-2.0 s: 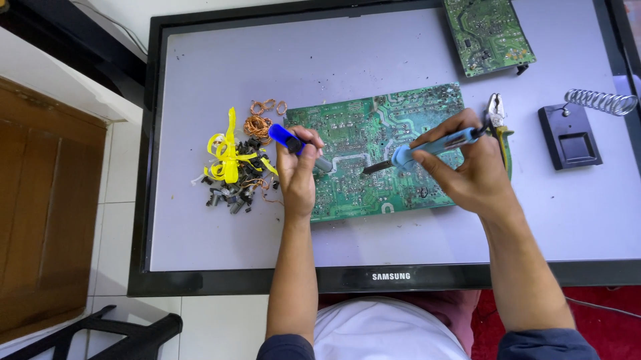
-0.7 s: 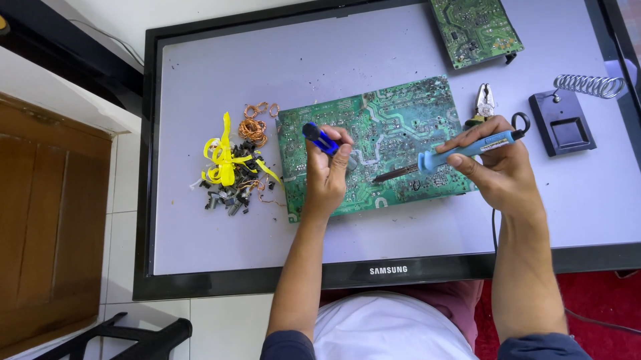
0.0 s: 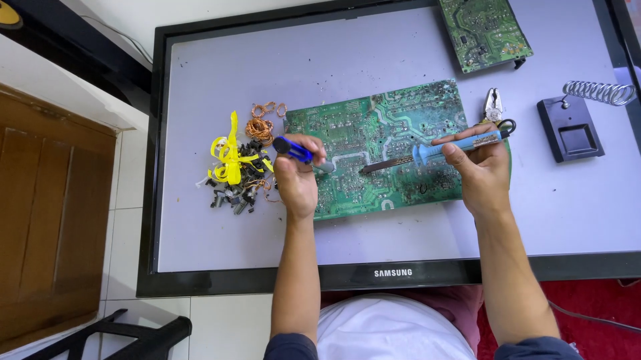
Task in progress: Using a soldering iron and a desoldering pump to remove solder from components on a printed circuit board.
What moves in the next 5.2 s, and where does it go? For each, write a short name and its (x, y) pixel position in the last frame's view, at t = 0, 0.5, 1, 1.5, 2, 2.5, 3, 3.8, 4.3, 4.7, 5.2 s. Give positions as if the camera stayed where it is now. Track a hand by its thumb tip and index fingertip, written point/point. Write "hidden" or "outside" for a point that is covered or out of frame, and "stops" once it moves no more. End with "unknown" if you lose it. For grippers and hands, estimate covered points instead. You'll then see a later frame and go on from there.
light blue soldering iron: (433, 151) (433, 151) (419, 143) (396, 159) (382, 141) (411, 163) (444, 164) (449, 154) (444, 153) (436, 155) (441, 162)
blue and grey desoldering pump: (304, 156) (307, 155) (303, 150) (303, 150) (292, 150) (311, 150) (325, 152) (303, 152) (304, 162) (316, 154) (316, 153)
left hand: (276, 157)/(313, 149) (291, 146)/(318, 158) (300, 147)/(315, 149) (292, 147)/(311, 144) (310, 146)/(295, 137) (327, 149)/(316, 136) (340, 151)/(332, 140) (318, 150)/(312, 139) (289, 159)/(322, 171) (316, 151)/(334, 157) (321, 151)/(335, 151)
right hand: (445, 143)/(460, 139) (442, 142)/(458, 136) (414, 147)/(429, 131) (390, 169)/(394, 156) (368, 149)/(384, 137) (412, 175)/(414, 169) (447, 164)/(452, 156) (464, 145)/(469, 146) (459, 144)/(463, 142) (449, 147)/(455, 146) (455, 153)/(461, 152)

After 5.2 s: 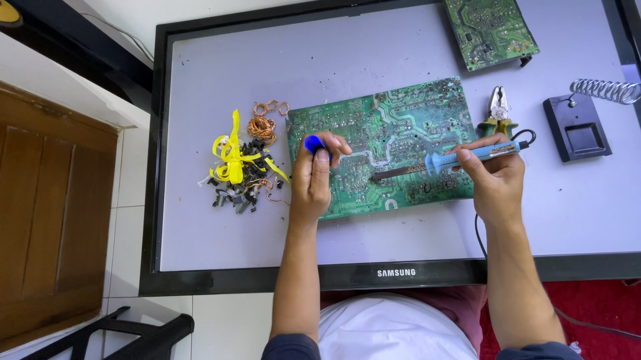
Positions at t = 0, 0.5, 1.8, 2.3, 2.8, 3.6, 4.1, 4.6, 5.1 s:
light blue soldering iron: (447, 160) (445, 161) (408, 154) (443, 156) (446, 159) (440, 157) (432, 157) (429, 162) (426, 163)
blue and grey desoldering pump: (320, 151) (316, 150) (300, 152) stops
left hand: (326, 150)/(340, 149) (315, 149)/(332, 147) (293, 147)/(311, 148) stops
right hand: (461, 151)/(467, 150) (461, 151)/(467, 150) (411, 151)/(417, 148) (454, 148)/(460, 145) (456, 148)/(461, 146) (450, 147)/(454, 145) (444, 148)/(447, 145) (441, 154)/(447, 152) (435, 156)/(444, 153)

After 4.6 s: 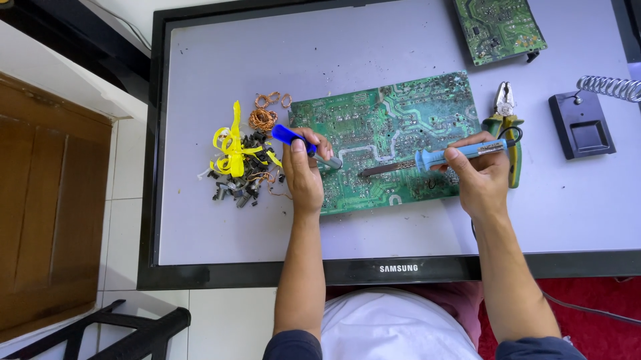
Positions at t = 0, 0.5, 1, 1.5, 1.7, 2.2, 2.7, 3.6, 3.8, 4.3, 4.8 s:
light blue soldering iron: (435, 158) (432, 159) (427, 153) (408, 148) (405, 145) (446, 148) (433, 153) (405, 170) (405, 157) (402, 150) (421, 150)
left hand: (297, 142)/(316, 144) (297, 142)/(316, 144) (299, 142)/(319, 144) (299, 141)/(318, 143) (296, 141)/(316, 142) (294, 140)/(313, 142) (294, 140)/(314, 142) (295, 141)/(314, 142) (294, 140)/(313, 142) (291, 141)/(311, 143) (328, 147)/(322, 137)
right hand: (447, 150)/(452, 148) (441, 152)/(450, 148) (427, 151)/(438, 143) (401, 149)/(410, 141) (397, 143)/(407, 134) (464, 137)/(466, 136) (447, 142)/(452, 141) (394, 171)/(401, 163) (393, 156)/(408, 149) (388, 147)/(411, 147) (414, 153)/(422, 143)

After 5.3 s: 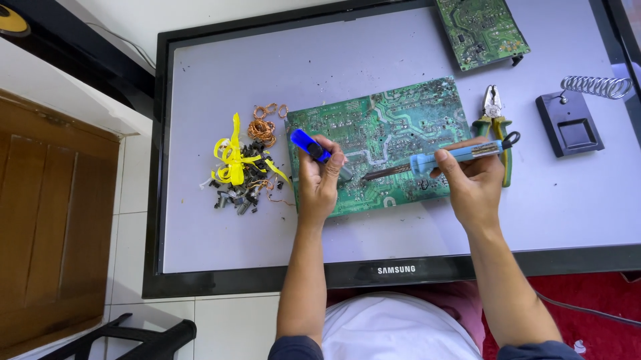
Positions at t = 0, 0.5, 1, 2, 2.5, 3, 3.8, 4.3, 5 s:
light blue soldering iron: (432, 161) (427, 162) (425, 160) (415, 161) (383, 156) (385, 143) (410, 149) (430, 150) (423, 148)
blue and grey desoldering pump: (322, 155) (311, 152) (307, 160) (301, 152) (292, 155) (288, 159) (299, 153) (314, 153) (300, 153)
left hand: (340, 154)/(332, 148) (330, 152)/(325, 150) (291, 152)/(324, 173) (299, 149)/(317, 153) (286, 150)/(303, 155) (276, 155)/(293, 155) (316, 153)/(309, 141) (329, 154)/(323, 145) (316, 152)/(315, 147)
right hand: (438, 152)/(446, 151) (434, 151)/(439, 152) (437, 150)/(442, 151) (415, 161)/(427, 153) (375, 163)/(375, 156) (378, 152)/(376, 141) (407, 143)/(417, 136) (440, 137)/(449, 145) (437, 133)/(446, 132)

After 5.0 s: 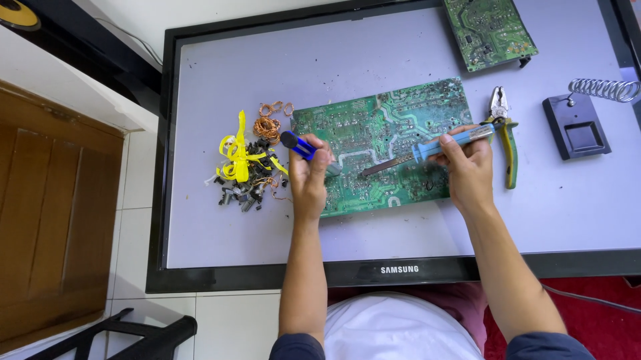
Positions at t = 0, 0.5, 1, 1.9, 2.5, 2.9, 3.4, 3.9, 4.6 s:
light blue soldering iron: (430, 149) (421, 142) (421, 143) (433, 152) (447, 155) (465, 150) (462, 154) (462, 160) (472, 162)
blue and grey desoldering pump: (307, 152) (307, 168) (318, 153) (315, 154) (332, 154) (318, 154) (309, 152) stops
left hand: (324, 151)/(322, 147) (287, 168)/(323, 183) (319, 153)/(341, 162) (330, 155)/(330, 145) (350, 156)/(348, 154) (336, 154)/(334, 148) (322, 148)/(321, 146) (326, 147)/(324, 147) (327, 151)/(324, 147)
right hand: (444, 135)/(453, 133) (426, 128)/(438, 122) (424, 136)/(439, 126) (439, 141)/(453, 142) (457, 142)/(471, 144) (478, 142)/(494, 142) (473, 143)/(485, 144) (474, 149)/(486, 152) (492, 153)/(500, 154)

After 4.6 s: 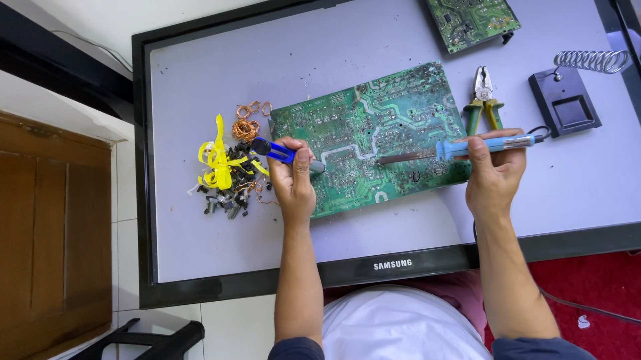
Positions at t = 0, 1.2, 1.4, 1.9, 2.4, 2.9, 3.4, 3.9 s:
light blue soldering iron: (457, 149) (456, 148) (456, 150) (456, 150) (437, 144) (409, 141) (415, 146) (441, 132)
blue and grey desoldering pump: (287, 157) (286, 157) (286, 157) (289, 165) (289, 164) (291, 163) (301, 151) (297, 152)
left hand: (303, 152)/(300, 148) (300, 153)/(297, 149) (300, 152)/(297, 148) (263, 179)/(304, 167) (267, 164)/(305, 175) (269, 158)/(307, 176) (300, 150)/(322, 161) (298, 150)/(318, 149)
right hand: (476, 138)/(485, 138) (477, 138)/(486, 138) (476, 139)/(487, 139) (472, 140)/(486, 138) (431, 146)/(446, 135) (399, 145)/(406, 137) (405, 149)/(410, 146) (438, 123)/(452, 116)

